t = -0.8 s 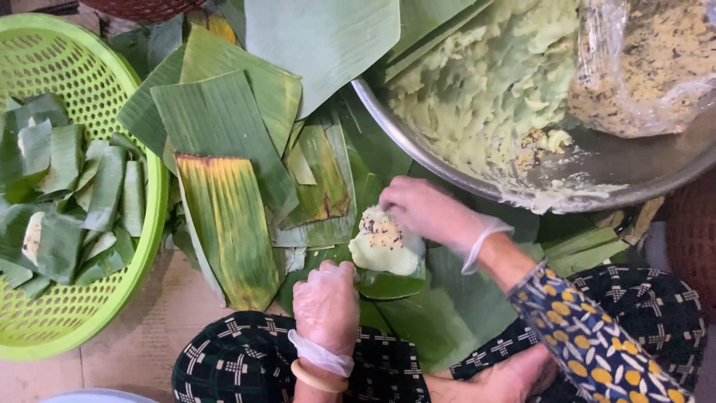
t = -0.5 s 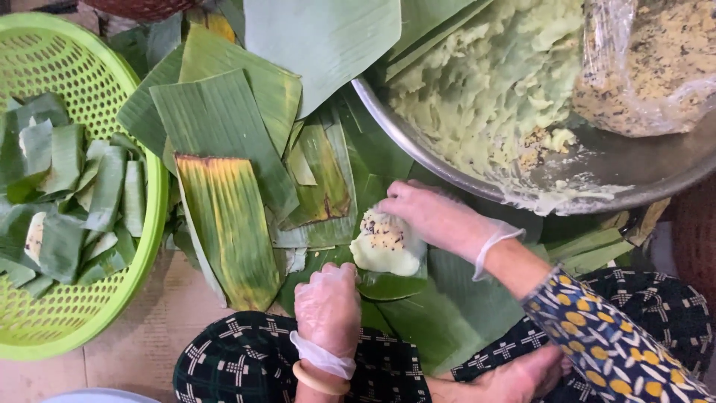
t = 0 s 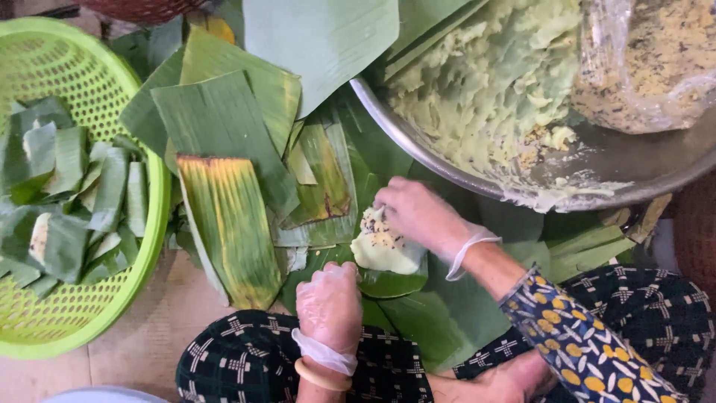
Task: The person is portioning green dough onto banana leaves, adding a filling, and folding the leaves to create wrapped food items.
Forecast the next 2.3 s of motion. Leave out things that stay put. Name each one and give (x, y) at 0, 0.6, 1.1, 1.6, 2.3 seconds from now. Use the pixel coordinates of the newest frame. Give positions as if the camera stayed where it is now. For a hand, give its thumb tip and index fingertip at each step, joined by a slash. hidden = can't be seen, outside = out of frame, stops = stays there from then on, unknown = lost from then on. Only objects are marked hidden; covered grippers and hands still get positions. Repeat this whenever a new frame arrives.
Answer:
green dough portion with filling: (387, 242) (378, 238) (374, 243) (367, 252) hidden
left hand: (347, 282)/(346, 282) (346, 280)/(346, 281) (348, 286)/(345, 262) (345, 288)/(342, 280) (348, 289)/(345, 289)
right hand: (391, 211)/(379, 210) (451, 194)/(447, 181) (381, 252)/(372, 208) (356, 284)/(350, 223) (350, 237)/(354, 201)

